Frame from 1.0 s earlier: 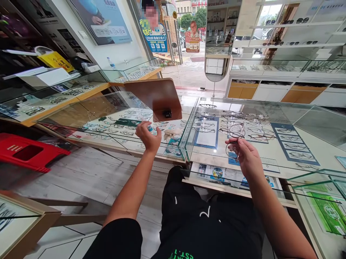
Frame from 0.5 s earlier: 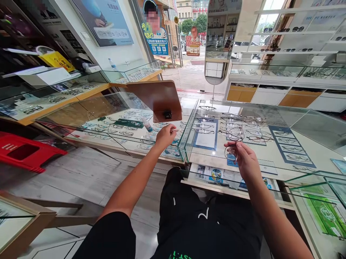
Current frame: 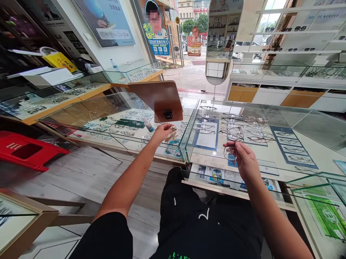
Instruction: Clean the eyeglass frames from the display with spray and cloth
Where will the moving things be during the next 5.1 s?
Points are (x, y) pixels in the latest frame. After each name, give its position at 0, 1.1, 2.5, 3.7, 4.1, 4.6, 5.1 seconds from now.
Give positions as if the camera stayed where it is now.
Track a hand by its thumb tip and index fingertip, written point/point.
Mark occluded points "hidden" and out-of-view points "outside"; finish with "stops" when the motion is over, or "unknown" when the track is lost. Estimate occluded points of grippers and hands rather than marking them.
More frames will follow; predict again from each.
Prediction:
beige cleaning cloth: (174, 133) (175, 133) (211, 140) (229, 135) (227, 135) (225, 136) (221, 137)
thin round metal eyeglasses: (232, 143) (233, 144) (221, 144) (219, 145) stops
left hand: (178, 129)/(174, 128) (172, 129)/(174, 130) (207, 130)/(199, 132) (218, 136)/(216, 141) (220, 137)/(216, 140) (218, 143)/(217, 138) (216, 140)/(215, 138)
right hand: (235, 144)/(228, 143) (236, 143)/(229, 144) (221, 143)/(213, 147) (219, 146)/(212, 152) stops

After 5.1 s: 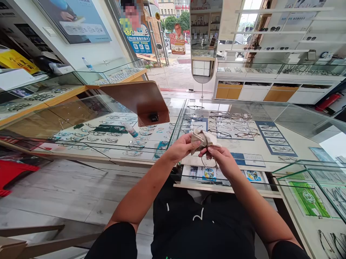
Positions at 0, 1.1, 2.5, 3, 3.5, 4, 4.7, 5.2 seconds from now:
beige cleaning cloth: (202, 141) (205, 140) (207, 152) (209, 154) (208, 154) (210, 153) (209, 153) (205, 155)
thin round metal eyeglasses: (207, 147) (207, 148) (211, 143) stops
left hand: (203, 142)/(203, 139) (207, 144)/(206, 139) (212, 153)/(214, 149) (208, 146)/(211, 149) (206, 142)/(210, 148) (212, 153)/(214, 146) (207, 144)/(210, 149) (205, 144)/(209, 149)
right hand: (207, 148)/(201, 155) (208, 147)/(203, 155) (215, 139)/(207, 141) (214, 141)/(206, 140) (212, 143)/(204, 143) (215, 141)/(207, 140) (214, 142)/(207, 142) (210, 144)/(203, 145)

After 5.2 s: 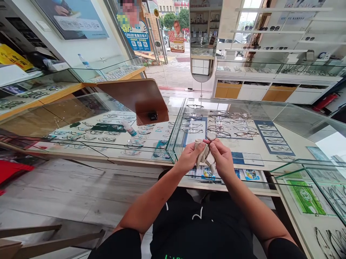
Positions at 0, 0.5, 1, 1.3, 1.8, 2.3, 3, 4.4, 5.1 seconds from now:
beige cleaning cloth: (205, 154) (206, 155) (192, 143) (195, 145) (203, 149) (180, 141) (160, 135) stops
thin round metal eyeglasses: (210, 141) (209, 141) (219, 140) (213, 141) (216, 137) (221, 142) (216, 149) (203, 146) (203, 146)
left hand: (205, 143)/(209, 148) (208, 145)/(209, 149) (185, 133)/(187, 137) (189, 138)/(196, 137) (206, 151)/(213, 146) unknown
right hand: (210, 144)/(203, 144) (210, 144)/(203, 143) (222, 140)/(216, 145) (216, 141)/(210, 146) (215, 140)/(212, 140) (223, 142)/(220, 148) (220, 148)/(213, 155) (222, 145)/(221, 145) (219, 144)/(218, 145)

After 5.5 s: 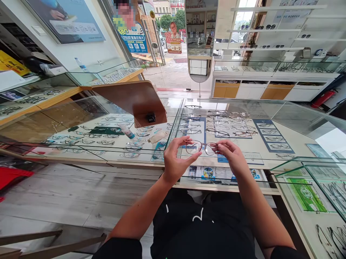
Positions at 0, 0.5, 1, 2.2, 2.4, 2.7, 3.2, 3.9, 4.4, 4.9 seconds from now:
thin round metal eyeglasses: (203, 147) (204, 147) (204, 153) (202, 138) (204, 132) (197, 103) (195, 107) (195, 107) hidden hidden
black-rimmed eyeglasses: (192, 107) (192, 107) (192, 107) (192, 107) (192, 107) hidden hidden hidden (194, 107) (195, 94)
left hand: (200, 153)/(189, 137) (200, 153)/(189, 137) (202, 160)/(197, 140) (205, 143)/(203, 144) (201, 132)/(200, 134) (191, 105)/(190, 106) (192, 110)/(190, 108) (190, 110)/(191, 109) (193, 107)/(191, 106) (194, 95)/(191, 95)
right hand: (218, 145)/(217, 145) (221, 144)/(222, 144) (210, 153)/(208, 153) (205, 149)/(201, 143) (212, 149)/(208, 145) (223, 147)/(224, 150) (229, 140)/(233, 152) stops

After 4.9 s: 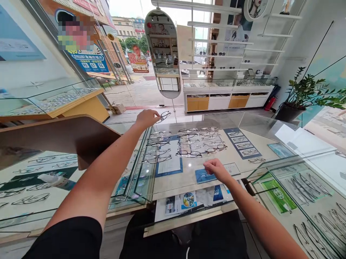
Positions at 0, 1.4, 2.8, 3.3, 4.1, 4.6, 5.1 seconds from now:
black-rimmed eyeglasses: (162, 117) (168, 175) (163, 130) hidden hidden hidden hidden
reddish-brown rimmed eyeglasses: hidden hidden hidden (161, 133) (167, 149) (181, 145) (180, 150)
left hand: (161, 118)/(159, 118) (167, 176)/(169, 173) (162, 128)/(161, 127) (164, 131)/(161, 131) (168, 144)/(165, 148) (160, 155)/(164, 146) (163, 173)/(144, 141)
right hand: (203, 163)/(209, 174) (172, 179)/(176, 180) (191, 167)/(197, 175) (191, 167)/(197, 174) (180, 165)/(176, 164) (203, 141)/(201, 137) (213, 144)/(213, 141)

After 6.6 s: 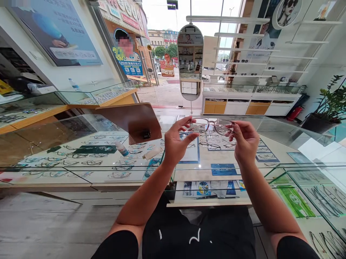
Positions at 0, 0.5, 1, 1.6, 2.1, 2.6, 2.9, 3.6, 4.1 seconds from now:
reddish-brown rimmed eyeglasses: (211, 126) (213, 127) (211, 125) (206, 137) (197, 127) (186, 124) (186, 125) (187, 125) hidden
left hand: (199, 134)/(191, 116) (201, 136)/(192, 116) (198, 132)/(194, 117) (204, 130)/(203, 139) (198, 127)/(196, 128) (185, 126)/(183, 124) (185, 127)/(183, 126) (184, 127)/(183, 125) (186, 120)/(184, 118)
right hand: (234, 125)/(233, 124) (235, 125)/(234, 123) (234, 126)/(233, 124) (208, 149)/(205, 147) (208, 150)/(202, 149) (211, 148)/(207, 148) (210, 148)/(206, 148) (208, 149)/(206, 149) (207, 149)/(206, 149)

